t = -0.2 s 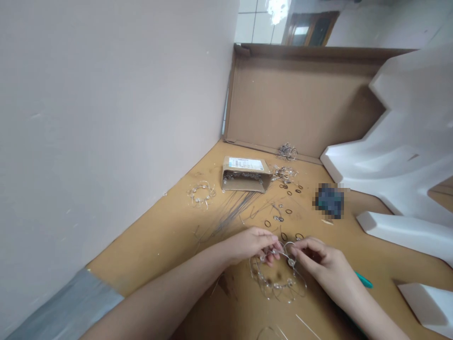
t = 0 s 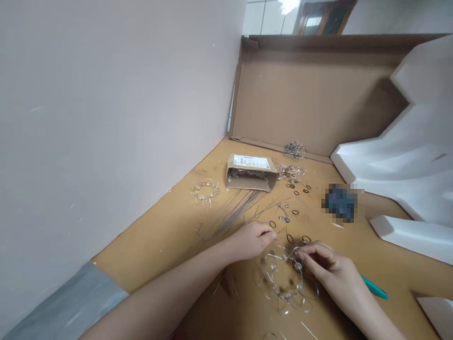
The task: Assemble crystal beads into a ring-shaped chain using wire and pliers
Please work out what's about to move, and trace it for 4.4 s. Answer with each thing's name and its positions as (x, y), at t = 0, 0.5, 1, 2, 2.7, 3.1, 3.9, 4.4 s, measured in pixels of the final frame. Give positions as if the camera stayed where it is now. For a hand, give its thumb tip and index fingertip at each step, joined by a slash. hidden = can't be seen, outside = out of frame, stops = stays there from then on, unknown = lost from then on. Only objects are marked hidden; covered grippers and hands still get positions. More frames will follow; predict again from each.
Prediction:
wire and crystal bead ring chain: (285, 278) (281, 280) (280, 280) (282, 270) (287, 265) (289, 262) (284, 260) (285, 264)
left hand: (277, 236)/(277, 246) (275, 254)/(269, 255) (277, 247)/(279, 251) (279, 243)/(290, 244) (277, 278)/(284, 243) (271, 258)/(279, 246) (281, 289)/(286, 230) (286, 292)/(285, 232)
right hand: (297, 251)/(297, 258) (297, 256)/(295, 262) (296, 257)/(292, 264) (297, 274)/(292, 277) (301, 265)/(297, 268) (301, 264)/(297, 266) (299, 275)/(293, 244) (295, 282)/(291, 239)

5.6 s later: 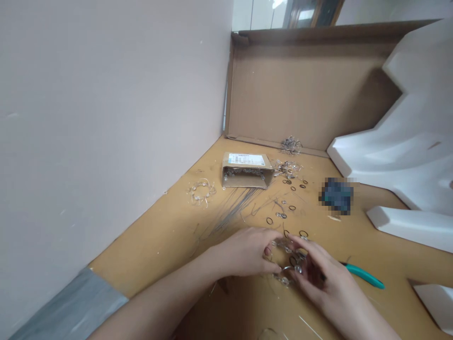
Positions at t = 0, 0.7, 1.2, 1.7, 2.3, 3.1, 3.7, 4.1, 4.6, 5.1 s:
wire and crystal bead ring chain: (287, 262) (297, 262) (300, 259) (294, 256) (295, 256) (299, 261) (295, 258) (297, 261) (315, 251) (326, 257)
left hand: (285, 275)/(289, 248) (286, 268)/(301, 249) (289, 264)/(305, 250) (281, 255)/(296, 240) (278, 246)/(289, 238) (307, 310)/(299, 225) (305, 297)/(293, 231) (303, 275)/(289, 250) (291, 272)/(291, 222) (294, 260)/(308, 256)
right hand: (296, 270)/(286, 239) (295, 270)/(296, 235) (300, 267)/(297, 232) (301, 267)/(292, 233) (306, 256)/(296, 233) (309, 254)/(305, 245) unknown

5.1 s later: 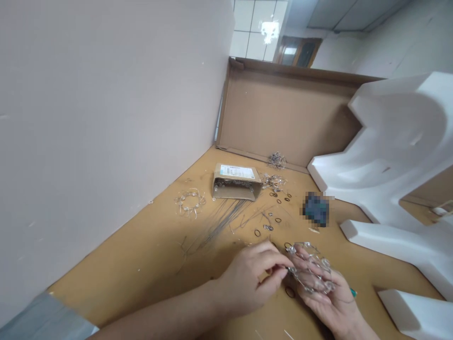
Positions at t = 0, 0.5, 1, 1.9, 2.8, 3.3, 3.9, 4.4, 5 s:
wire and crystal bead ring chain: (309, 268) (298, 266) (293, 267) (300, 263) (310, 272) (308, 275) (300, 278) stops
left hand: (282, 272)/(294, 268) (290, 291)/(293, 292) (308, 317)/(282, 286) (294, 285)/(304, 289) (283, 286)/(290, 262) (288, 265)/(282, 252) (282, 251)/(277, 258) (283, 251)/(277, 259) (286, 259)/(278, 258)
right hand: (311, 267)/(304, 255) (298, 264)/(297, 257) (295, 259)/(294, 249) (304, 258)/(305, 254) (313, 261)/(315, 258) (310, 263)/(311, 259) (302, 269)/(306, 267) (300, 268)/(304, 265) (299, 268)/(302, 265)

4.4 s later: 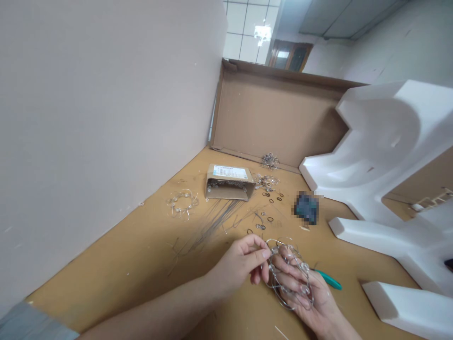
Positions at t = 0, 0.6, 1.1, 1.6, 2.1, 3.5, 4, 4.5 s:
right hand: (289, 265)/(293, 262) (289, 265)/(292, 262) (285, 268)/(286, 262) (289, 265)/(287, 259) (291, 268)/(282, 254) stops

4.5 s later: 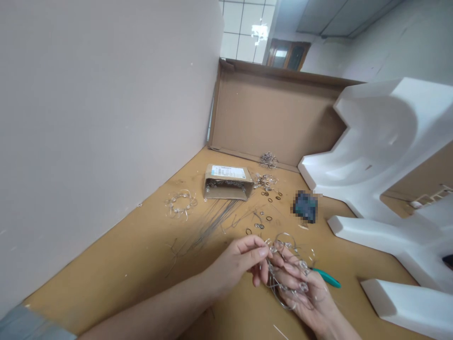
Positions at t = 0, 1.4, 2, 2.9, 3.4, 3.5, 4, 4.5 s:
wire and crystal bead ring chain: (288, 272) (270, 269) (263, 273) (261, 277) stops
left hand: (270, 249)/(271, 259) (262, 241)/(259, 244) (261, 239)/(257, 248) (264, 256)/(257, 250) (263, 255)/(258, 250) (263, 255)/(258, 250) (265, 249)/(258, 249) (264, 247)/(259, 251)
right hand: (288, 266)/(280, 252) (281, 254)/(277, 248) (272, 256)/(267, 259) (276, 253)/(272, 262) stops

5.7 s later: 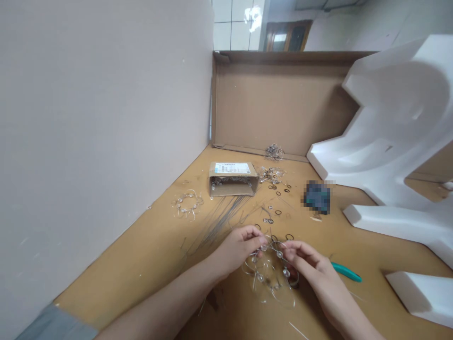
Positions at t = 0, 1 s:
wire and crystal bead ring chain: (271, 271) (276, 283)
left hand: (270, 239)/(266, 245) (274, 252)/(268, 243)
right hand: (286, 250)/(282, 250) (282, 260)/(282, 267)

